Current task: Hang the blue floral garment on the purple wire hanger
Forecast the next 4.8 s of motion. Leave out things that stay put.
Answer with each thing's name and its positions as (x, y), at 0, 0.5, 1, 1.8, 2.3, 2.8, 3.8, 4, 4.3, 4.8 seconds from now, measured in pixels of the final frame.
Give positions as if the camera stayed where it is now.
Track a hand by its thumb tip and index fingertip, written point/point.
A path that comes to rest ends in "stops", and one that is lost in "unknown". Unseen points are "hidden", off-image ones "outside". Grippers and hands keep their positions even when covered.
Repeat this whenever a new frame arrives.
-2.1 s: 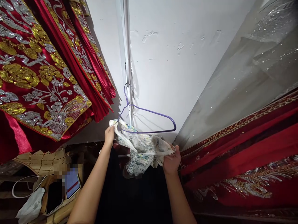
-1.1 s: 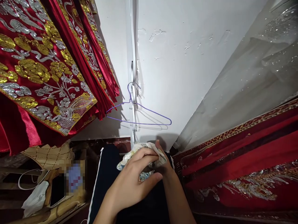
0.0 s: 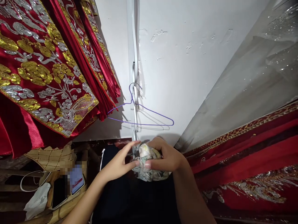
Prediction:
blue floral garment: (150, 164) (155, 160) (149, 158) (136, 152) (136, 149) (135, 154) (141, 140) (142, 140) (147, 131) (134, 169)
purple wire hanger: (137, 114) (137, 114) (137, 114) (137, 114) (137, 114) (143, 117) (136, 113) (137, 113) (131, 107) hidden
left hand: (138, 161)/(139, 145) (137, 185)/(135, 185) (143, 170)/(143, 169) (108, 148)/(110, 147) (107, 147)/(108, 147) (114, 123)/(117, 113) (113, 114)/(108, 114) (113, 116)/(108, 120) (116, 112)/(114, 114) (129, 171)/(130, 167)
right hand: (148, 166)/(157, 165) (173, 129)/(169, 122) (165, 128)/(159, 122) (155, 128)/(158, 131) (156, 128)/(158, 130) (150, 136)/(150, 136) unknown

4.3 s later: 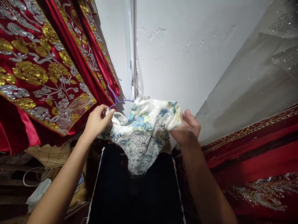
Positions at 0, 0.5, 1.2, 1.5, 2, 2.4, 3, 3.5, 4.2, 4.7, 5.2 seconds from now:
blue floral garment: (143, 132) (131, 169) (132, 181) (132, 182) (130, 184) (129, 182) (119, 187) (115, 176) (142, 144) (140, 139) (132, 133)
purple wire hanger: (127, 107) hidden hidden hidden (123, 156) (129, 157) (116, 163) (119, 156) (149, 120) (136, 116) (130, 114)
left hand: (113, 112)/(111, 114) (126, 171)/(128, 167) (125, 179)/(126, 179) (124, 180)/(126, 180) (127, 176)/(129, 177) (126, 175)/(125, 167) (105, 188)/(107, 178) (78, 183)/(85, 174) (113, 134)/(118, 126) (116, 137)/(112, 134) (128, 143)/(125, 140)
right hand: (183, 111)/(162, 109) (115, 205)/(109, 209) unknown

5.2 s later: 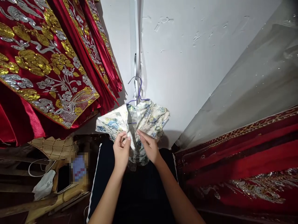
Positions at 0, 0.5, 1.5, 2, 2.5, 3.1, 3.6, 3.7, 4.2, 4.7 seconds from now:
blue floral garment: (135, 128) (133, 127) (137, 130) (136, 129) (142, 133) (142, 137) (140, 161) (141, 161) (130, 149) (135, 142)
left hand: (131, 138)/(127, 135) (127, 143)/(128, 140) (136, 145)/(135, 144) (111, 112)/(113, 111) (115, 137)/(115, 137) (143, 151)/(144, 154) (142, 146)/(144, 141) (141, 150)/(143, 144) (113, 147)/(111, 153) (115, 118)/(117, 119)
right hand: (141, 138)/(137, 133) (136, 145)/(137, 153) (139, 112)/(136, 118) (139, 129)/(138, 135) (142, 144)/(141, 151) (145, 135)/(146, 129) (143, 145)/(136, 150) (140, 160)/(138, 155) (144, 122)/(143, 125) (154, 130)/(157, 133)

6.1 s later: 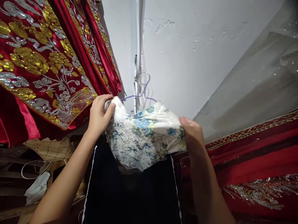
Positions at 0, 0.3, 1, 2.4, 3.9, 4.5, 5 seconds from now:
blue floral garment: (142, 134) (147, 145) (124, 153) (130, 130) (132, 132) (134, 135) (131, 128)
purple wire hanger: (141, 103) (147, 113) (112, 133) (134, 111) stops
left hand: (113, 105)/(113, 100) (126, 120)/(129, 111) (105, 123)/(106, 122) (124, 140)/(125, 146) (134, 150)/(134, 153) (139, 118)/(140, 120) (91, 124)/(93, 127)

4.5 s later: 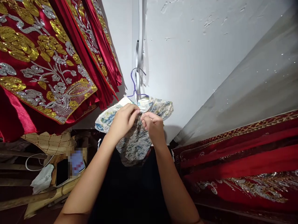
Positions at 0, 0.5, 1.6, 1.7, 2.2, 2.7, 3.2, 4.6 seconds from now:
blue floral garment: (135, 129) (132, 123) (139, 157) (139, 152) (137, 145) (133, 143) (129, 138) (139, 130)
left hand: (140, 113)/(142, 114) (90, 119)/(93, 122) (133, 135)/(138, 133) (134, 141)/(137, 145) (136, 138)/(136, 137) (118, 141)/(115, 146) (94, 129)/(104, 122) (109, 105)/(110, 107)
right hand: (143, 117)/(141, 121) (135, 136)/(135, 141) (131, 151)/(130, 147) (140, 144)/(139, 143) (139, 130)/(133, 127) (145, 114)/(141, 116) (149, 120)/(158, 125) unknown

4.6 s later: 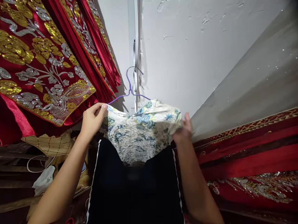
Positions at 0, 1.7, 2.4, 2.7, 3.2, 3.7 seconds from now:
purple wire hanger: (133, 103) (139, 105) stops
left hand: (107, 106)/(109, 108) (107, 126)/(93, 117) (135, 123)/(121, 107) (128, 124)/(134, 118) (138, 129)/(139, 123) (140, 133)/(140, 131)

